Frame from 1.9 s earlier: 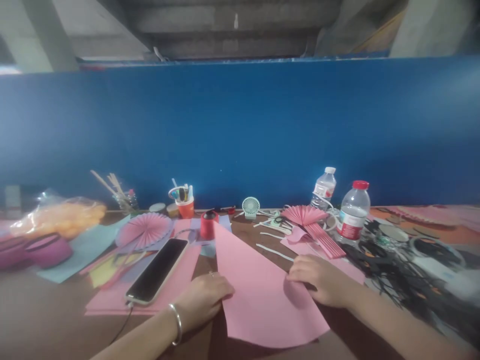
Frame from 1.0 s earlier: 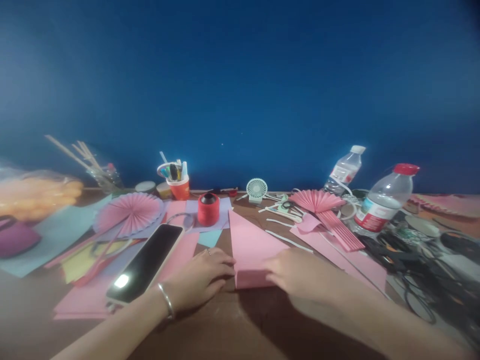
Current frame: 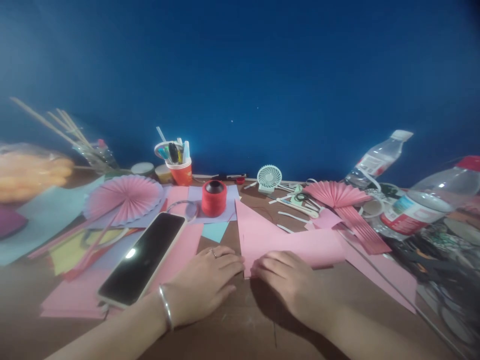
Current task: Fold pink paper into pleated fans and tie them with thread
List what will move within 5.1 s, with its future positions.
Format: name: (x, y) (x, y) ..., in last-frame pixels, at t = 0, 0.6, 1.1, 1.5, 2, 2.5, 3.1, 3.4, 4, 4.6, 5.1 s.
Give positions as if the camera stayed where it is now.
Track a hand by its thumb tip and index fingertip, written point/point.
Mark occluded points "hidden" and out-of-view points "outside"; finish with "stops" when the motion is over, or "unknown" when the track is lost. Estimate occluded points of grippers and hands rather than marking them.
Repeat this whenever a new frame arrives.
pink paper sheet: (274, 243) (273, 241) (272, 239) (273, 236) (270, 234) (266, 231) (267, 231) (266, 231) (266, 231) (262, 233) (260, 232)
left hand: (233, 286)/(248, 271) (232, 287)/(249, 272) (221, 286)/(251, 274) (217, 286)/(253, 273) (218, 281)/(248, 270) (217, 277)/(245, 267) (223, 278)/(248, 270) (223, 277)/(243, 274) (224, 279)/(249, 269) (227, 276)/(248, 264) (232, 277)/(252, 265)
right hand: (266, 281)/(253, 273) (267, 278)/(251, 275) (267, 275)/(252, 272) (267, 273)/(253, 270) (267, 270)/(254, 266) (265, 264)/(253, 262) (265, 269)/(249, 264) (265, 272)/(248, 269) (264, 270)/(248, 265) (268, 265)/(255, 261) (269, 264)/(256, 259)

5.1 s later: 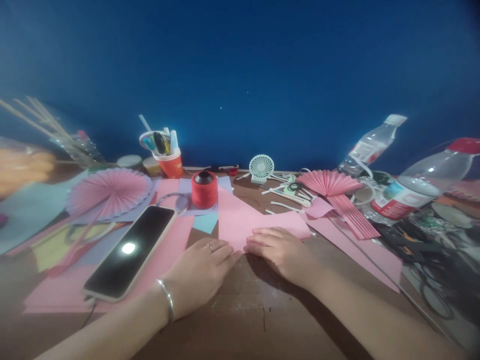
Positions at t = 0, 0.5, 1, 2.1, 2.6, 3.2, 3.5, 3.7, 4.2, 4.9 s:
left hand: (221, 268)/(242, 255) (216, 266)/(240, 253) (227, 269)/(242, 251) (227, 273)/(245, 253) (226, 273)/(249, 254) (235, 276)/(254, 254) (237, 275)/(257, 253) (239, 275)/(262, 252) (250, 276)/(268, 253) (273, 275)/(284, 258)
right hand: (258, 253)/(246, 249) (259, 252)/(247, 249) (261, 252)/(248, 248) (262, 255)/(248, 253) (269, 253)/(255, 251) (273, 253)/(257, 255) (275, 250)/(262, 252) (275, 252)/(262, 254) (280, 252)/(271, 252) (287, 239)/(287, 245)

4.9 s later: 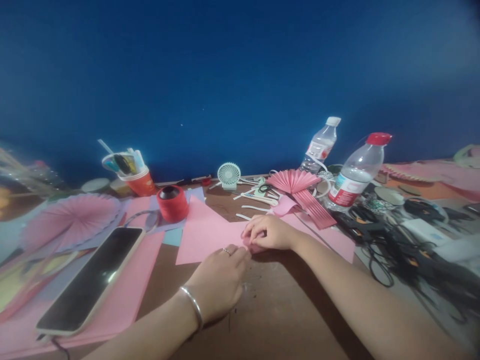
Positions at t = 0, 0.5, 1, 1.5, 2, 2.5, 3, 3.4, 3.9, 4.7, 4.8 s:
pink paper sheet: (210, 232) (210, 230) (212, 230) (224, 231) (216, 229) (197, 249) (187, 249) (188, 240) (221, 273) (246, 291) (237, 286)
left hand: (239, 279)/(251, 260) (245, 271)/(263, 252) (255, 268)/(269, 252) (227, 259)/(233, 246) (210, 241)/(209, 245) (160, 213)/(168, 208) (159, 212)/(167, 209) (154, 209)/(161, 203) (210, 260)/(222, 233) (239, 320)/(251, 274) (236, 300)/(249, 261)
right hand: (254, 241)/(253, 248) (255, 235)/(251, 242) (256, 217)/(249, 222) (248, 227)/(244, 229) (243, 237)/(244, 246) (242, 208)/(253, 220) (241, 208)/(239, 214) (256, 191)/(250, 195) (241, 230)/(240, 230) (237, 225)/(243, 225) (230, 210)/(240, 220)

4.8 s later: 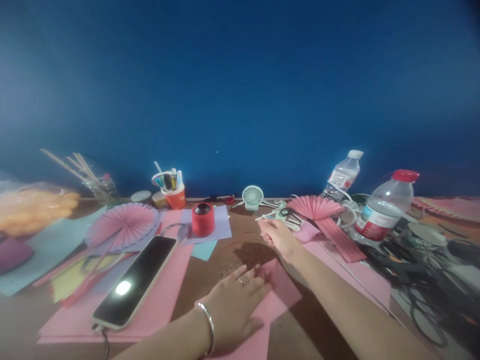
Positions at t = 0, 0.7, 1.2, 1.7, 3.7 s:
pink paper sheet: (264, 308) (239, 310) (239, 315) (247, 301) hidden
right hand: (257, 229)/(266, 240) (254, 230)/(263, 245) (245, 251)/(247, 256) (278, 284)/(262, 260) (291, 234)/(283, 229)

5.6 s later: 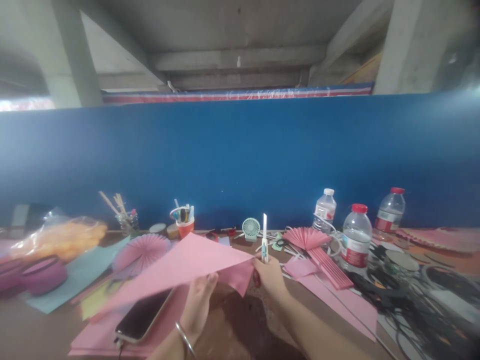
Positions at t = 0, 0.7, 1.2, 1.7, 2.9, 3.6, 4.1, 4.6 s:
pink paper sheet: (193, 264) (181, 256) (169, 241) (177, 261) (221, 259) (233, 266) (229, 269) (223, 274)
pale green utility knife: (265, 247) (252, 264) (244, 280) (247, 278) (269, 275) (273, 275) (275, 274) (271, 268)
right hand: (253, 262)/(254, 263) (260, 275)/(255, 272) (256, 289)/(246, 279) (254, 290)/(247, 280) (252, 278)/(252, 282) (257, 271)/(259, 278) (260, 268)/(264, 276) (260, 272)/(260, 278)

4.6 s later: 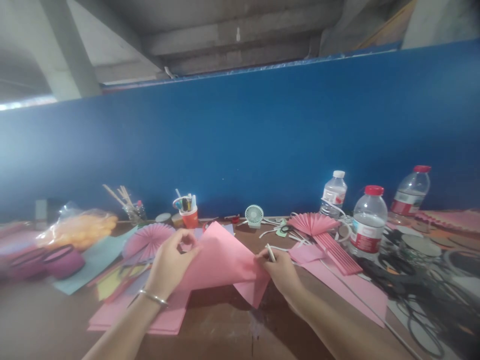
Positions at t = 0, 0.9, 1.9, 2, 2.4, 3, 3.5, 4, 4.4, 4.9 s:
pink paper sheet: (221, 262) (225, 252) (225, 293) (226, 291) (218, 287) (204, 286) (204, 293) (208, 298) (206, 301) (206, 305)
pale green utility knife: (271, 255) (277, 253) (266, 257) (267, 255) (272, 233) (263, 251) (260, 257) (254, 265) (252, 266) (250, 268)
left hand: (199, 245)/(195, 242) (208, 290)/(222, 281) (259, 290)/(256, 262) (258, 286)/(255, 263) (238, 241)/(236, 252) (218, 232)/(213, 243) (222, 242)/(217, 252) (243, 261)/(243, 264) (247, 266)/(241, 269) (244, 268)/(240, 273)
right hand: (260, 259)/(260, 265) (265, 248)/(263, 252) (259, 269)/(261, 269) (258, 265)/(261, 267) (274, 235)/(270, 238) (269, 255)/(264, 248) (265, 260)/(259, 254) (259, 268)/(257, 264) stops

